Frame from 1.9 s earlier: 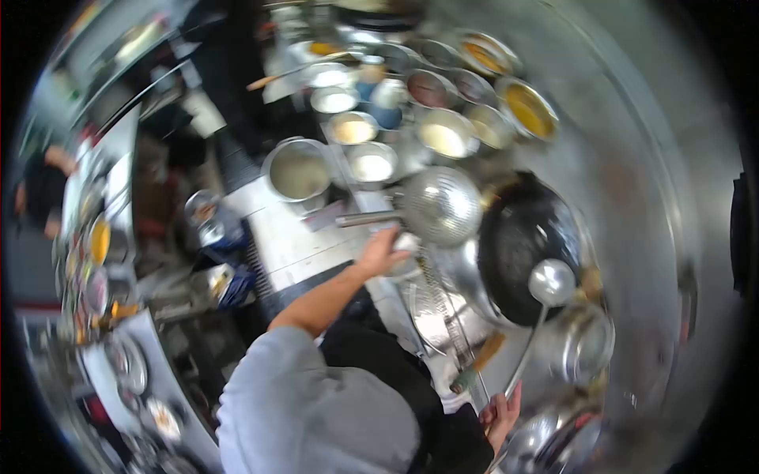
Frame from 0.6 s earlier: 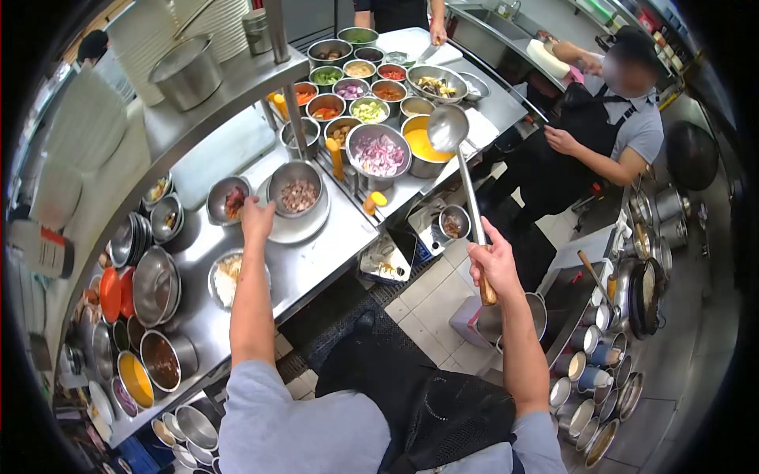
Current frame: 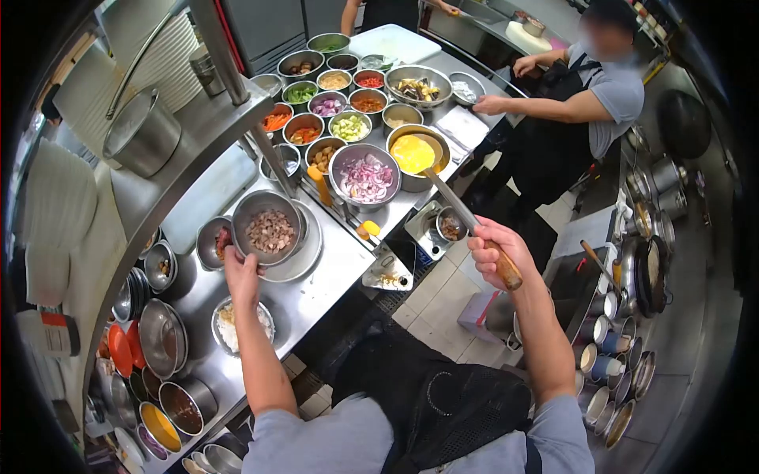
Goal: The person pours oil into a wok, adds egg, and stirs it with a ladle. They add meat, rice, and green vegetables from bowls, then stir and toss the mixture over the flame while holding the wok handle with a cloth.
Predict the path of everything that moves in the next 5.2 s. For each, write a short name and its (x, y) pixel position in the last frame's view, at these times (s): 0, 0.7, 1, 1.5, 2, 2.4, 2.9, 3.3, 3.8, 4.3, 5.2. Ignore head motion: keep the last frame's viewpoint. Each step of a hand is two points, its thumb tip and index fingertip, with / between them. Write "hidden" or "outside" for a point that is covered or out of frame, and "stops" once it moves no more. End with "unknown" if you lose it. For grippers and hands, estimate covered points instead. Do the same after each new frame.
long steel ladle with wooden handle: (453, 201) (470, 216) (482, 229) (566, 393) outside outside outside outside outside outside outside
small steel meat bowl: (267, 226) (394, 279) (418, 262) (520, 266) (573, 447) (574, 468) (584, 469) (582, 472) outside outside outside
left hand: (253, 252)/(245, 250) (377, 295)/(364, 290) (406, 273)/(394, 269) (513, 280)/(508, 272) (566, 447)/(567, 441) (569, 467)/(571, 461) (580, 466)/(582, 461) (578, 469)/(580, 464) (575, 473)/(578, 469) outside outside
right hand: (481, 224)/(472, 217) (487, 247)/(481, 231) (501, 263)/(492, 245) (556, 446)/(559, 418) outside outside outside outside outside outside outside

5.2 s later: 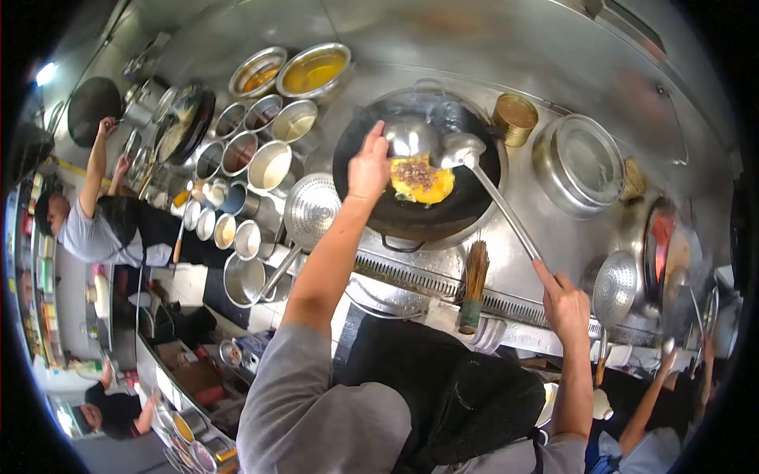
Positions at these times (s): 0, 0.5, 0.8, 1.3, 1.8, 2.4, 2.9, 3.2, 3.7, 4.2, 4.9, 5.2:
long steel ladle with wooden handle: (508, 213) (468, 219) (425, 213) (416, 204) (426, 208) (448, 236) (421, 246) (437, 209) (476, 261) (489, 211) (458, 203) (449, 231)
small steel meat bowl: (407, 139) (264, 252) (250, 433) outside hidden hidden hidden hidden hidden hidden hidden hidden
steel rice bowl: outside outside outside outside outside (263, 341) (292, 236) (313, 206) (393, 134) (359, 145) (247, 462) outside
left hand: (383, 154)/(381, 144) (268, 276)/(266, 270) (257, 436)/(255, 432) outside outside (273, 362)/(266, 348) (292, 263)/(293, 248) (312, 229)/(312, 217) (389, 153)/(392, 146) (343, 168)/(340, 160) (271, 458)/(271, 456) outside
right hand: (554, 287)/(540, 259) (486, 260)/(487, 232) (449, 240)/(449, 222) (444, 231)/(437, 222) (441, 231)/(442, 223) (450, 268)/(462, 240) (418, 291)/(437, 261) (445, 260)/(452, 229) (501, 336)/(497, 298) (511, 283)/(518, 252) (472, 223)/(472, 200) (467, 252)/(469, 223)

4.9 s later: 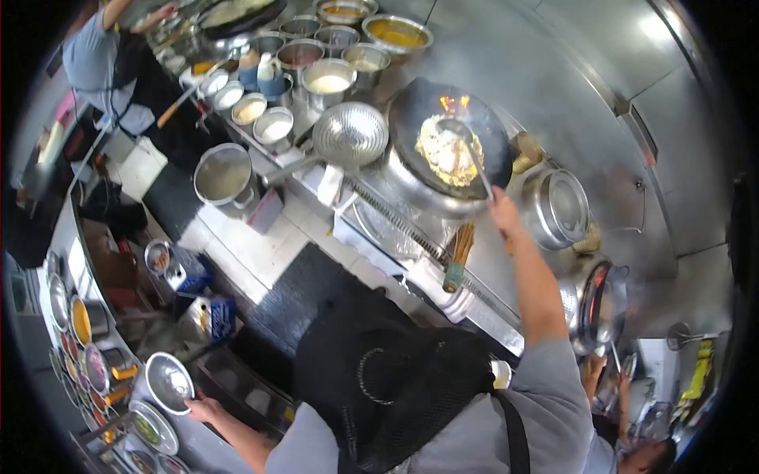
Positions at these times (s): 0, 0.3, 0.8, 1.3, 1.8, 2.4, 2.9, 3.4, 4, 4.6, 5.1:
long steel ladle with wooden handle: (484, 178) (483, 188) (487, 193) (494, 200) (483, 180) (471, 177) (475, 148) (498, 202) (468, 192) (473, 198) (478, 163)
steel rice bowl: (170, 383) (192, 447) (195, 459) hidden hidden hidden hidden hidden hidden hidden hidden
white folded cloth: (331, 184) (331, 184) (331, 184) (340, 184) (403, 184) (421, 185) (420, 185) (421, 187) (406, 217) (419, 191) (416, 180)
left hand: (182, 391)/(182, 390) (198, 443)/(202, 443) (235, 288)/(235, 288) (343, 187)/(327, 171) (395, 160)/(406, 173) (431, 178)/(431, 178) (426, 179)/(426, 176) (430, 180)/(431, 183) (416, 210)/(416, 209) (422, 185)/(422, 187) (425, 174)/(426, 173)
right hand: (490, 196)/(494, 181) (493, 207)/(500, 188) (498, 220)/(501, 204) (503, 231)/(505, 218) (493, 216)/(496, 204) (480, 208)/(483, 199) (477, 185)/(483, 172) (499, 242)/(509, 229) (475, 232)/(481, 215) (498, 239)/(495, 219) (480, 220)/(489, 201)

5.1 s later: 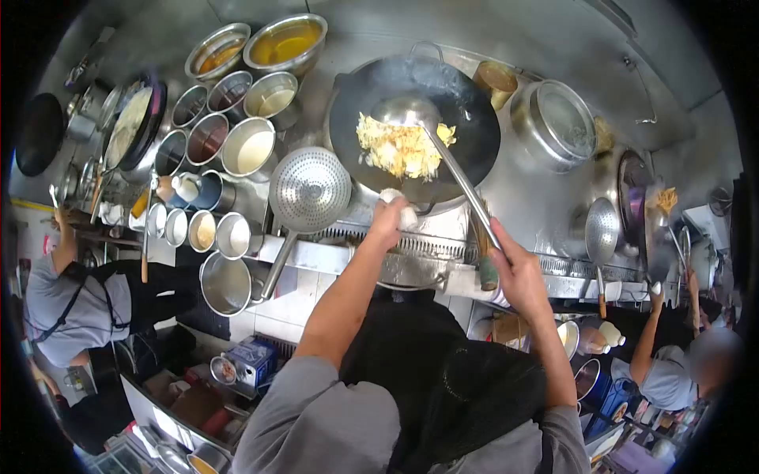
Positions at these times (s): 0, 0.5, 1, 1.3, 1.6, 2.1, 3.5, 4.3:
long steel ladle with wooden handle: (460, 178) (458, 207) (450, 184) (453, 178) (453, 174) (437, 184) (457, 193) (477, 188)
right hand: (490, 250)/(493, 220) (489, 250)/(487, 228) (473, 240)/(473, 215) (476, 233)/(478, 209) (477, 221)/(476, 198) (464, 220)/(463, 198) (479, 231)/(479, 209) (500, 238)/(501, 216)

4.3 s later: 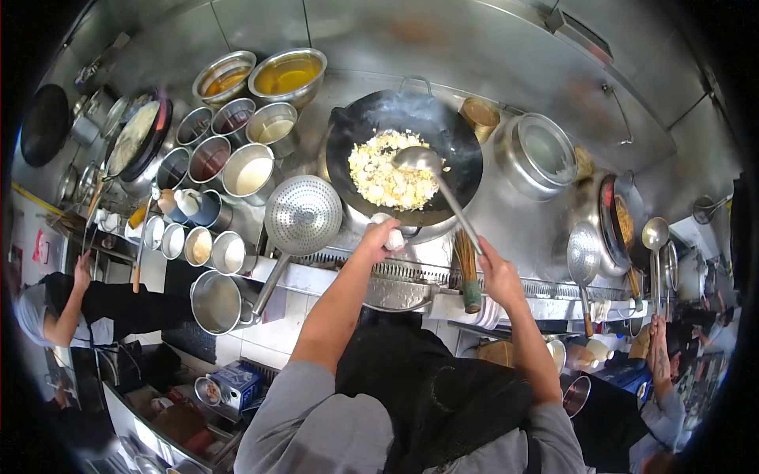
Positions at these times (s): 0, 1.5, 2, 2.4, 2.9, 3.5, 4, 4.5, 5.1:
long steel ladle with wooden handle: (458, 212) (447, 224) (474, 253) (472, 224) (495, 112) (384, 116) (413, 158) (452, 137) (419, 115)
black two-handled wok: (404, 159) (401, 191) (405, 201) (410, 177) (404, 159) stops
white folded cloth: (390, 232) (387, 302) (389, 272) (389, 257) (394, 236) stops
left hand: (398, 222)/(395, 221) (396, 285)/(394, 278) (393, 261)/(393, 259) (392, 249)/(391, 245) (398, 225)/(394, 219) (402, 224)/(389, 228) (402, 227)/(390, 229) stops
right hand: (480, 258)/(480, 238) (482, 260)/(477, 238) (527, 277)/(513, 260) (506, 242)/(487, 238) (527, 47)/(521, 80) (365, 90)/(383, 103) (393, 131)/(408, 145) (486, 95)/(485, 114) (436, 72)/(440, 88)

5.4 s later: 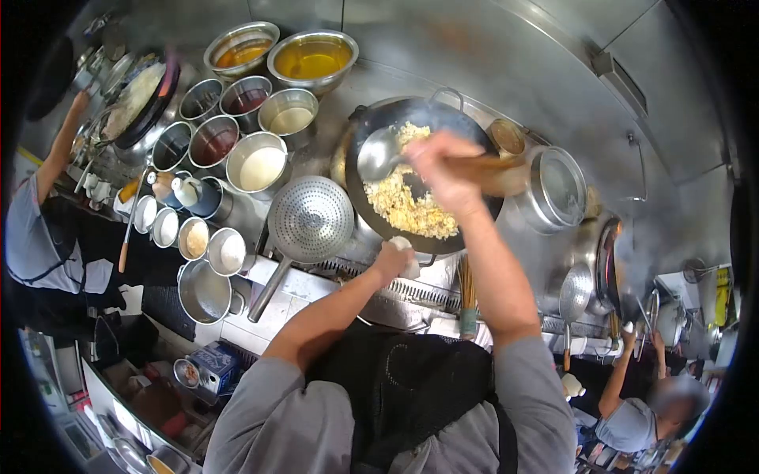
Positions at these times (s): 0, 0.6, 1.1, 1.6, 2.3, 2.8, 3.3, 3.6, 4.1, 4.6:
long steel ladle with wooden handle: (427, 161) (481, 215) (503, 180) (502, 147) (501, 229) (556, 313) (482, 212) (487, 209) (499, 177) (476, 135)
black two-handled wok: (423, 178) (425, 177) (425, 174) (425, 175) (426, 210) (436, 266) (428, 182) (427, 176) stops
white folded cloth: (407, 257) (406, 259) (404, 259) (403, 258) (398, 285) (417, 353) (413, 265) (408, 262) stops
left hand: (412, 248)/(399, 246) (409, 249)/(394, 246) (409, 253)/(410, 250) (407, 250)/(406, 247) (405, 275)/(407, 269) (424, 328)/(420, 319) (417, 253)/(418, 247) (414, 253)/(411, 244) (413, 255)/(410, 245) (410, 251)/(404, 244)
right hand: (416, 137)/(430, 152) (504, 172)/(505, 197) (544, 136)/(538, 155) (544, 115)/(536, 135) (523, 177)/(529, 206) (586, 299)/(571, 307) (492, 174)/(493, 196) (508, 180)/(510, 200) (533, 125)/(532, 148) (505, 100)/(507, 127)

